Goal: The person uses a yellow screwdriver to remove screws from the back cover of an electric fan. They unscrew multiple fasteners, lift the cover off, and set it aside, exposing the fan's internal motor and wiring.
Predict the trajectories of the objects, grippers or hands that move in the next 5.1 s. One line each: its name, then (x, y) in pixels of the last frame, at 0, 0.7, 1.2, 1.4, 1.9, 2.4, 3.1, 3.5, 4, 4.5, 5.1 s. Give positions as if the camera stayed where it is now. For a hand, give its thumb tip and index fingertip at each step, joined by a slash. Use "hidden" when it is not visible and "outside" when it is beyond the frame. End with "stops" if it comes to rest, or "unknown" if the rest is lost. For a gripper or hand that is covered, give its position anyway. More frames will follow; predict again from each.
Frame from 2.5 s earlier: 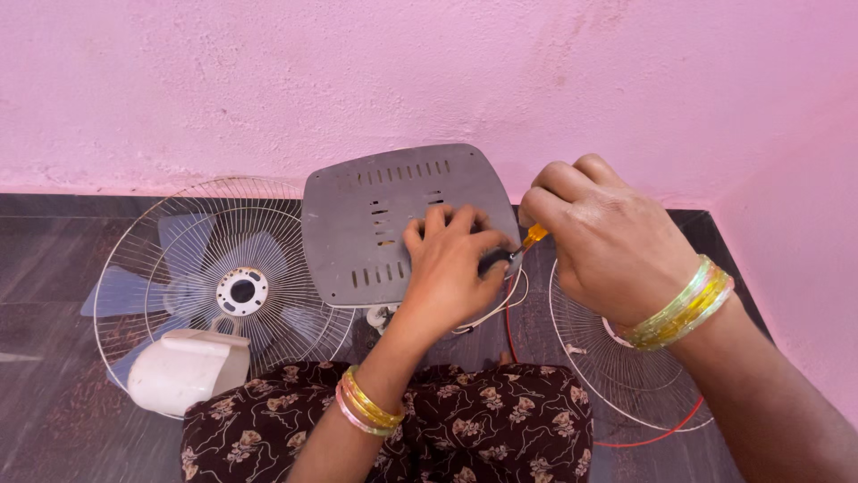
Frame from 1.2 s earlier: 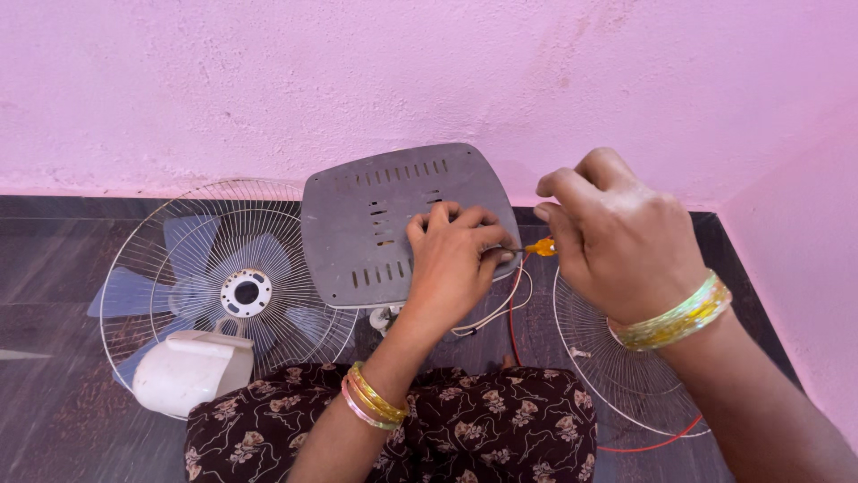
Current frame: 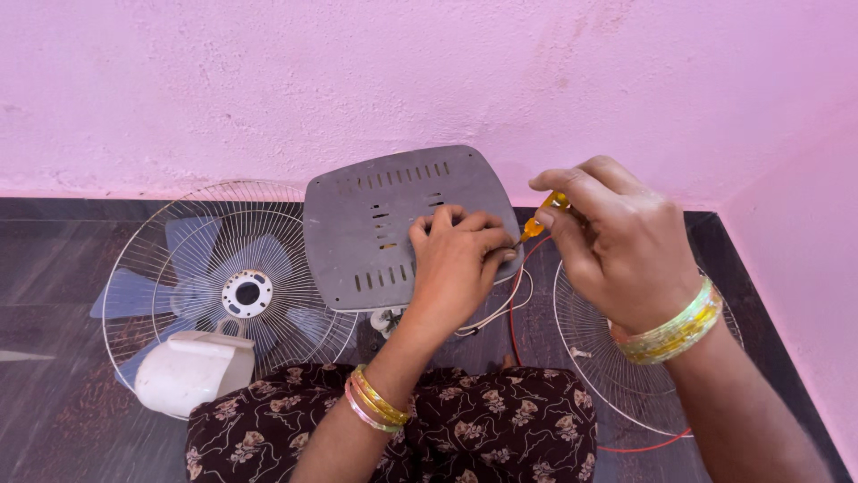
yellow screwdriver: (539, 223) (531, 229) (538, 225) (538, 226) (537, 228) (526, 232) (527, 232) (533, 233) (519, 241) (527, 233) (532, 231)
right hand: (545, 209)/(540, 183) (564, 231)/(525, 205) (544, 203)/(544, 195) (543, 202)/(544, 197) (545, 202)/(540, 197) (547, 231)/(514, 209) (553, 229)/(513, 208) (565, 229)/(529, 211) (549, 236)/(513, 227) (542, 214)/(538, 208) (560, 224)/(535, 213)

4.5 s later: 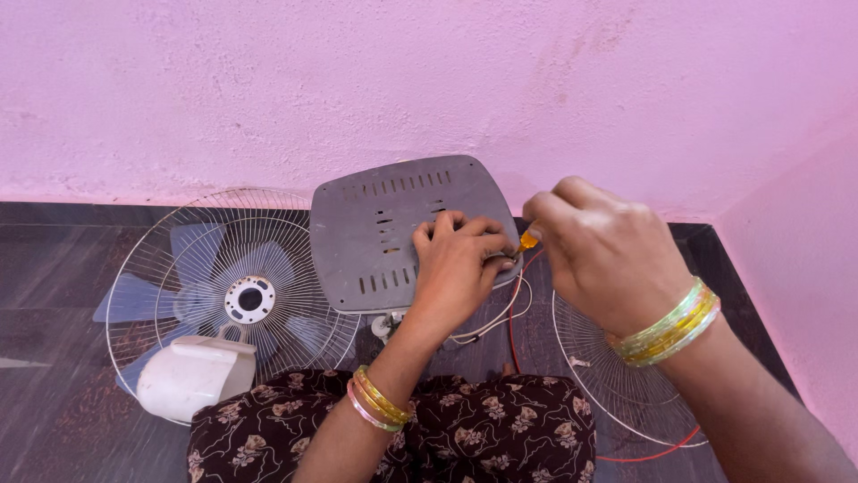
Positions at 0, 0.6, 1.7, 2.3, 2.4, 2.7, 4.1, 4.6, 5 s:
right hand: (542, 222)/(539, 216) (559, 231)/(536, 220) (539, 237)/(491, 202) (538, 222)/(520, 198) (539, 225)/(515, 202) (545, 226)/(515, 204) (531, 218)/(518, 197) (527, 207)/(532, 202) (532, 215)/(526, 202)

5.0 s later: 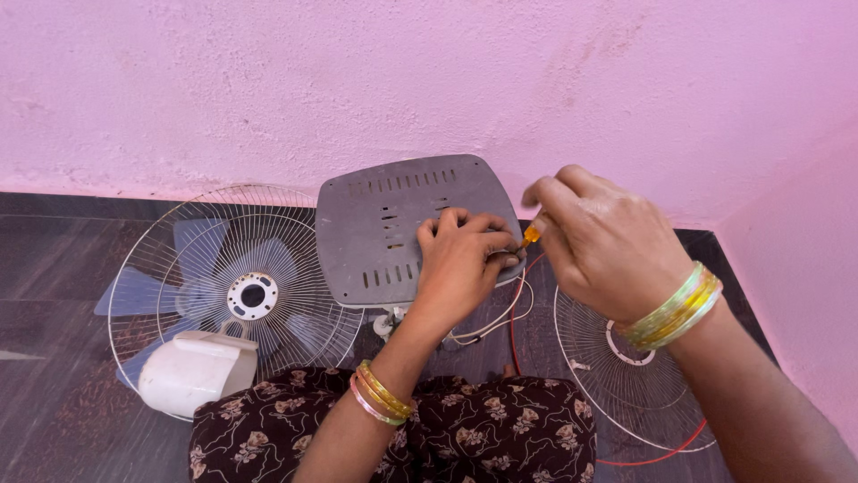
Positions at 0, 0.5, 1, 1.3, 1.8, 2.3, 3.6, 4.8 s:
right hand: (543, 214)/(536, 202) (551, 222)/(530, 204) (551, 222)/(528, 207) (536, 230)/(541, 217) (545, 242)/(520, 243) (504, 233)/(510, 191) (545, 223)/(564, 219) (538, 214)/(548, 204)

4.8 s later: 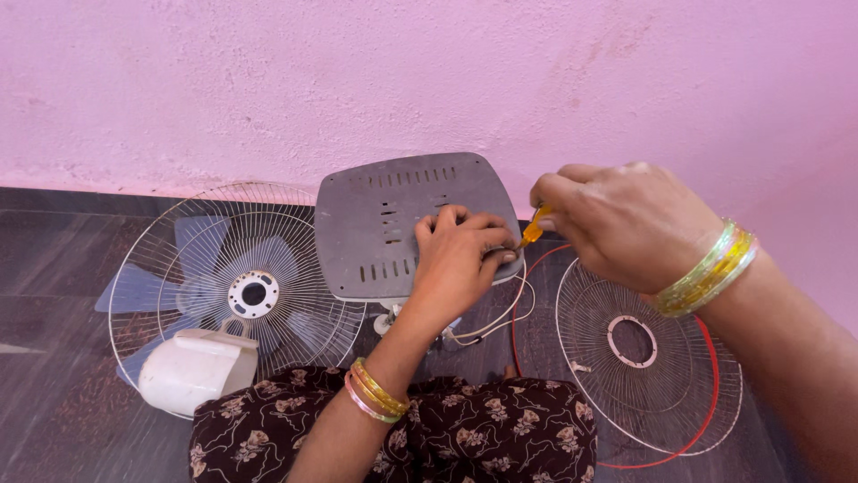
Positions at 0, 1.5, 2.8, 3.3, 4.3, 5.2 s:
yellow screwdriver: (535, 228) (529, 228) (522, 213) (536, 226) (531, 214) (522, 213)
right hand: (542, 214)/(552, 204) (520, 199)/(557, 198) (531, 211)/(516, 173) (527, 196)/(580, 204) (549, 192)/(541, 180) (536, 199)/(524, 176)

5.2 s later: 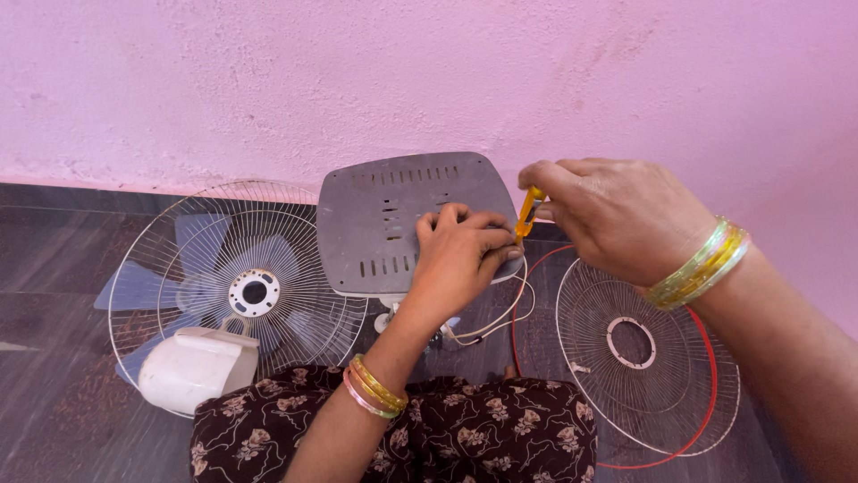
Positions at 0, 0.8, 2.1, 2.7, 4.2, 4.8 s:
yellow screwdriver: (528, 213) (524, 214) (584, 205) (581, 287) (543, 209) (541, 211)
fan base with grey vented cover: (418, 224) (421, 225) (425, 222) (429, 219) (427, 205) (436, 214)
left hand: (513, 253)/(513, 247) (514, 258)/(516, 252) (500, 249)/(514, 234) (501, 249)/(501, 227) (498, 229)/(493, 232) (498, 233)/(489, 241)
right hand: (543, 200)/(531, 176) (543, 213)/(515, 172) (612, 182)/(612, 183) (606, 240)/(593, 249) (635, 412)/(626, 410) (583, 449)/(596, 439)

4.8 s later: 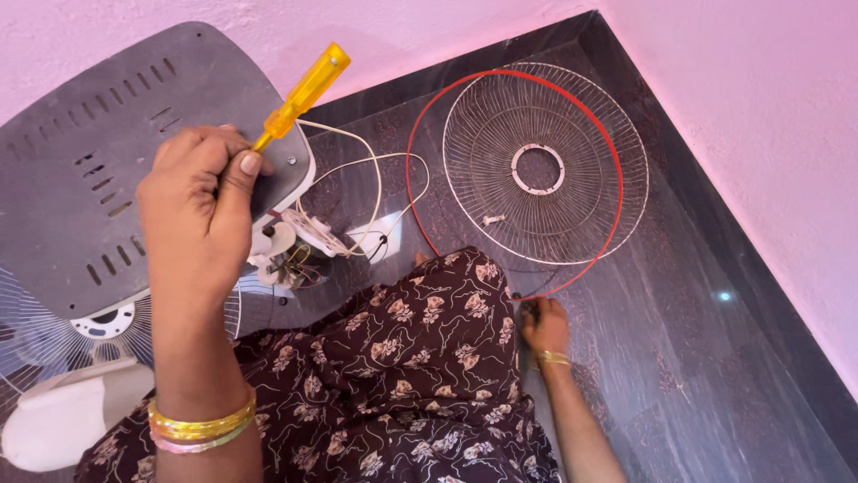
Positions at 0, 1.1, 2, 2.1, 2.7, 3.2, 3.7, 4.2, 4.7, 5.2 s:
yellow screwdriver: (295, 105) (324, 101) (254, 111) (264, 105) (287, 97) (306, 71) (312, 99) (305, 93) stops
fan base with grey vented cover: (141, 168) (195, 184) (236, 204) (234, 205) (264, 217) (244, 256) (244, 281) (248, 277) stops
small screw with black foot: hidden (461, 187) (316, 98) (322, 103) (330, 115) (346, 159) (341, 135) (310, 144) (312, 149) (309, 156)
left hand: (254, 156)/(254, 170) (286, 162)/(295, 173) (250, 189)/(286, 187) (253, 184)/(291, 192) (254, 178)/(275, 187) (243, 121)/(249, 106) (260, 150)/(260, 141) (260, 143)/(262, 146) stops
right hand: (527, 312)/(534, 299) (477, 195)/(467, 183) (317, 96)/(307, 85) (318, 102)/(307, 85) (336, 115)/(321, 110) (355, 162)/(342, 157) (350, 134)/(333, 121) (324, 141)/(302, 120) (334, 151)/(306, 133) (330, 161)/(307, 142)

